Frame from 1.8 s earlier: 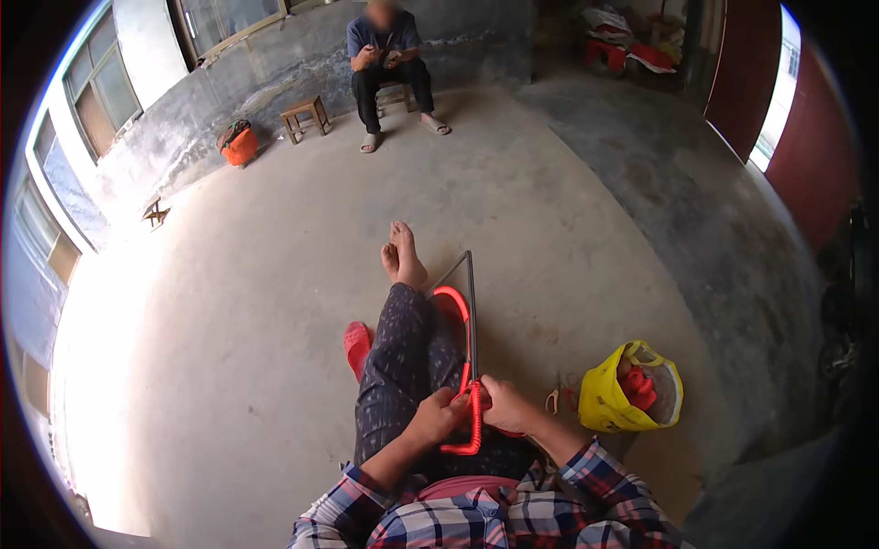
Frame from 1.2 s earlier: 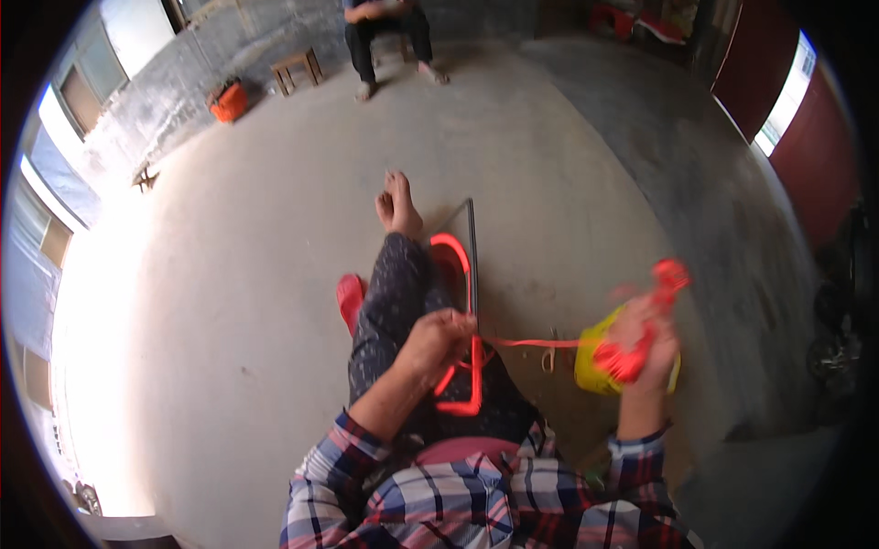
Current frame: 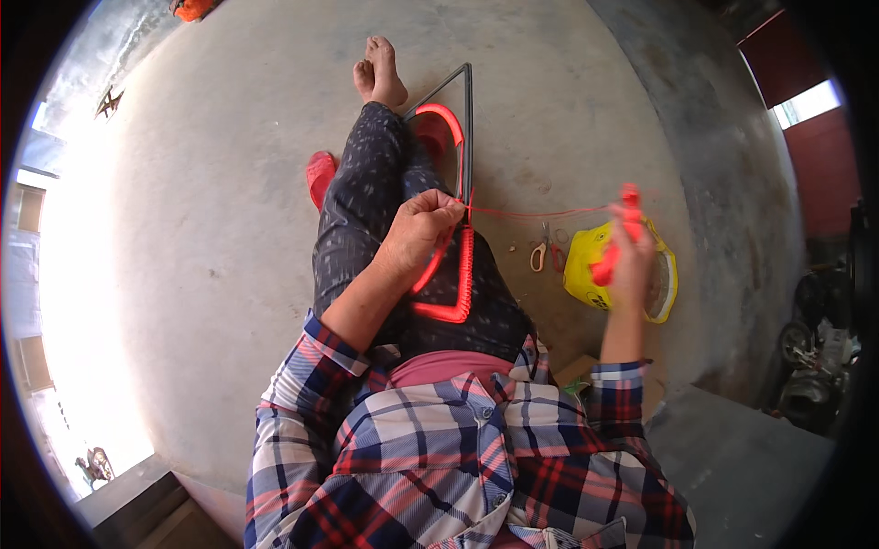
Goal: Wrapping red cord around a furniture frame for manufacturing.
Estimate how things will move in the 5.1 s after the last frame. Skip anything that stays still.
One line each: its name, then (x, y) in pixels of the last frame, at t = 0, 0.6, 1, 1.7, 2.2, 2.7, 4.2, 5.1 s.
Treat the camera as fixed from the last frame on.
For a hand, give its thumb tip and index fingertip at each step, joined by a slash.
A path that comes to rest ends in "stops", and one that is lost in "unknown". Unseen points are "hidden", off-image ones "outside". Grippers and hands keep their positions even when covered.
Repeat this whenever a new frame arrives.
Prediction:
bundle of red cord: (619, 239) (524, 242) (561, 252) (479, 235) (455, 258) (498, 223) (727, 267) (645, 276)
left hand: (464, 208)/(458, 215) (459, 221)/(468, 218) (457, 222)/(465, 213) (466, 197)/(485, 190) (450, 265)/(449, 252) (489, 225)/(488, 192) (429, 205)/(428, 177) (463, 231)/(472, 224)
right hand: (613, 220)/(612, 207) (517, 227)/(504, 207) (551, 242)/(556, 250) (518, 260)/(471, 279) (462, 265)/(447, 250) (509, 227)/(498, 223) (770, 271)/(756, 251) (669, 277)/(675, 254)

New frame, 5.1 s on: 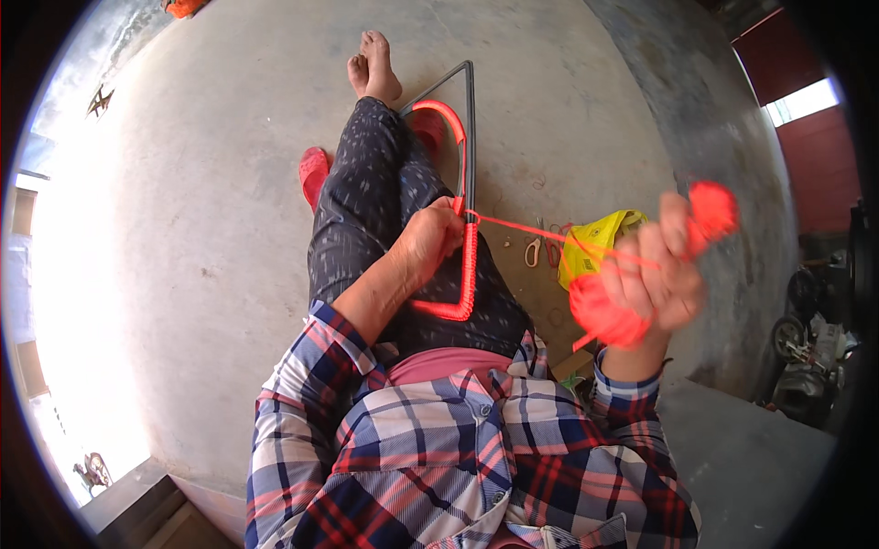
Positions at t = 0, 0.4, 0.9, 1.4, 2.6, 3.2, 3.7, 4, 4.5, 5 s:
bundle of red cord: (651, 268) (684, 287) (495, 268) (462, 236) (749, 218) (510, 222) (629, 253) (586, 246) (382, 168) (490, 218)
left hand: (461, 224)/(470, 216) (459, 218)/(467, 217) (434, 223)/(420, 229) (440, 192)/(448, 201) (427, 212)/(430, 199) (455, 211)/(460, 205) (455, 210)/(454, 213) (453, 217)/(448, 208) (373, 151)/(379, 132) (442, 220)/(441, 198)
right hand: (675, 269)/(680, 246) (721, 306)/(729, 270) (510, 269)/(493, 258) (471, 247)/(474, 220) (755, 214)/(754, 211) (507, 215)/(495, 214) (622, 256)/(621, 266) (597, 238)/(569, 237) (560, 190)/(530, 179) (523, 213)/(514, 201)

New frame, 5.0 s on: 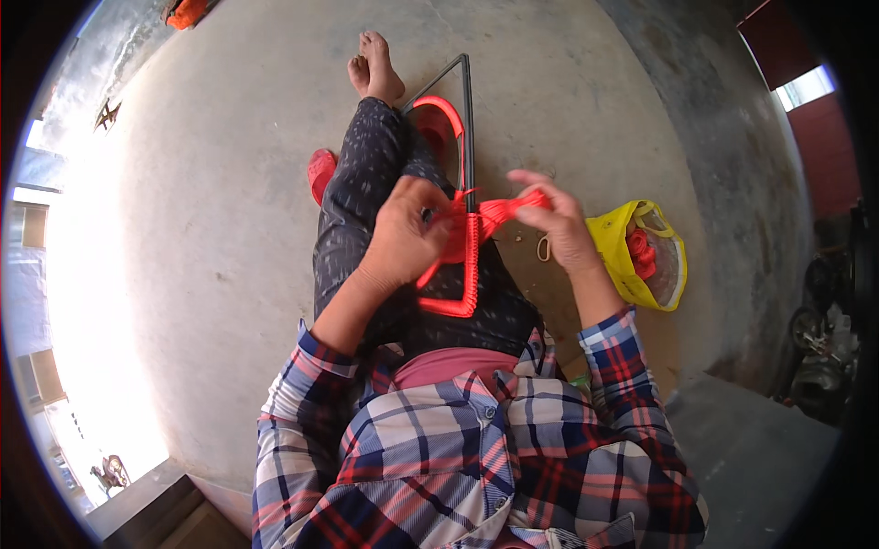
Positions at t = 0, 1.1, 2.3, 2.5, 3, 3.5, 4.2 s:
bundle of red cord: (492, 217) (588, 255) (445, 243) (559, 228) (630, 223) (649, 230) (530, 290)
left hand: (443, 221)/(441, 199) (471, 224)/(476, 222) (435, 208)/(434, 211) (465, 195)/(473, 208) (458, 197)/(460, 206) (454, 190)/(460, 197) (534, 273)/(545, 265)
right hand: (526, 210)/(517, 198) (573, 243)/(573, 231) (492, 246)/(490, 210) (578, 242)/(567, 190) (633, 213)/(622, 179) (647, 218)/(644, 230) (544, 288)/(488, 312)

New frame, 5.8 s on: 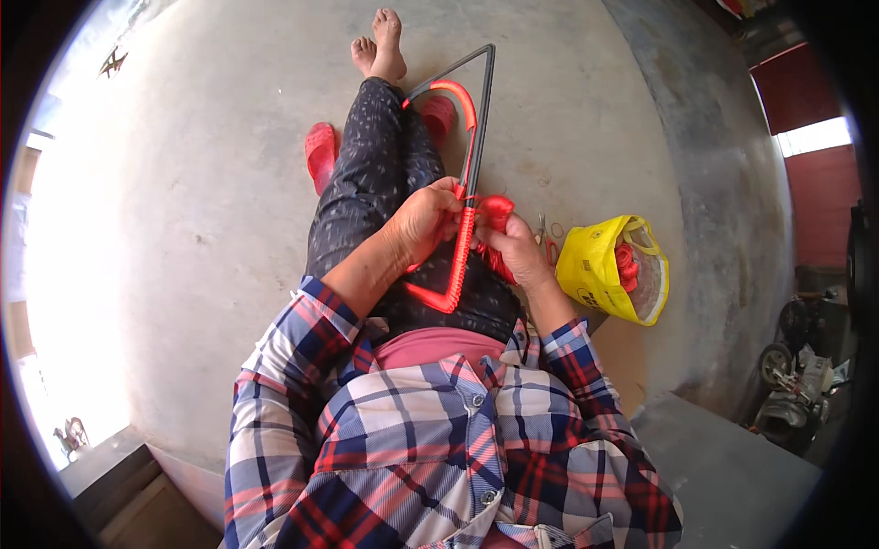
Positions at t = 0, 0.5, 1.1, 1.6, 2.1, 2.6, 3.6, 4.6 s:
bundle of red cord: (496, 236) (687, 260) (746, 356) (484, 257) (478, 219) (720, 262) (590, 253) (458, 240)
left hand: (458, 208)/(475, 198) (459, 207)/(473, 198) (450, 194)/(452, 169) (434, 220)/(421, 229) (463, 174)/(471, 188) (457, 170)/(462, 178) (455, 181)/(462, 185) (444, 253)/(438, 233)
right hand: (514, 221)/(515, 206) (722, 240)/(729, 226) (798, 348)/(799, 331) (498, 268)/(480, 254) (481, 250)/(491, 207) (735, 249)/(730, 231) (588, 235)/(583, 242) (448, 264)/(437, 251)

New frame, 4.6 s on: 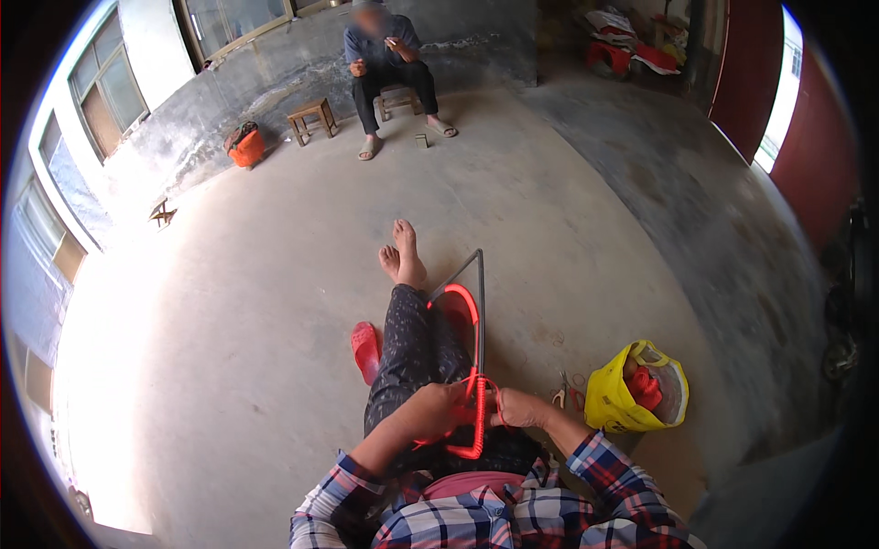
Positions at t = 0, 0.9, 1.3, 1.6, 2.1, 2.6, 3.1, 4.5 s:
bundle of red cord: (483, 408) (643, 379) (545, 377) (546, 402) (575, 409) (497, 412) (597, 357) (517, 379)
left hand: (471, 419)/(465, 405) (479, 374)/(484, 369) (478, 381)/(488, 377) (478, 374)/(484, 375) (490, 373)/(490, 354) (471, 395)/(466, 402) (476, 355)/(486, 362) (478, 367)/(485, 370)
right hand: (478, 427)/(468, 419) (652, 346)/(647, 336) (534, 361)/(533, 358) (539, 389)/(541, 382) (595, 416)/(582, 388) (480, 415)/(479, 403) (606, 367)/(589, 339) (515, 371)/(505, 373)

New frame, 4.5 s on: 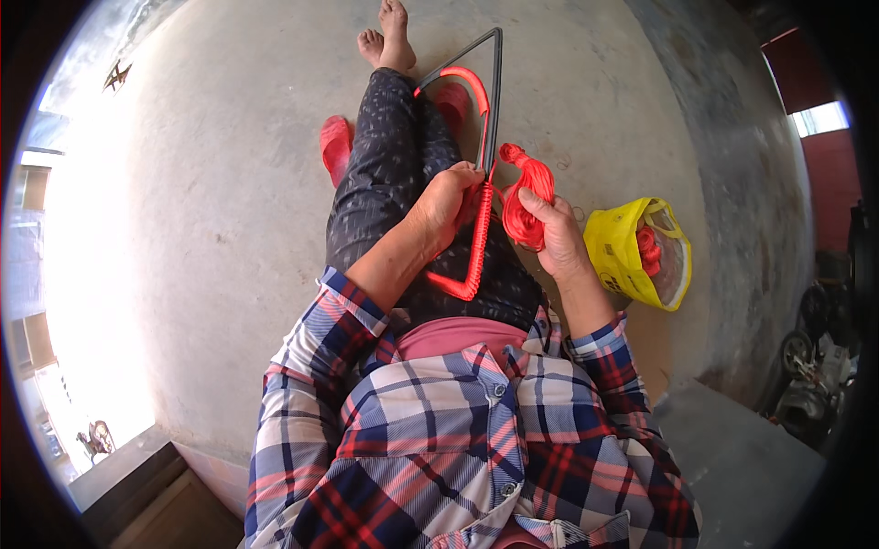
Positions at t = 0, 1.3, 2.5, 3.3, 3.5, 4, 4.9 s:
bundle of red cord: (527, 199) (687, 190) (514, 229) (499, 220) (575, 172) (683, 258) (624, 244)
left hand: (478, 174)/(486, 180) (480, 177)/(486, 182) (522, 208)/(539, 205) (470, 227)/(462, 212) (441, 177)/(445, 159) (476, 189)/(489, 183) (489, 180)/(479, 142)
right hand: (527, 188)/(512, 187) (693, 196)/(677, 177) (526, 253)/(478, 253) (492, 233)/(486, 216) (608, 193)/(595, 165) (712, 243)/(705, 240) (633, 245)/(635, 221)

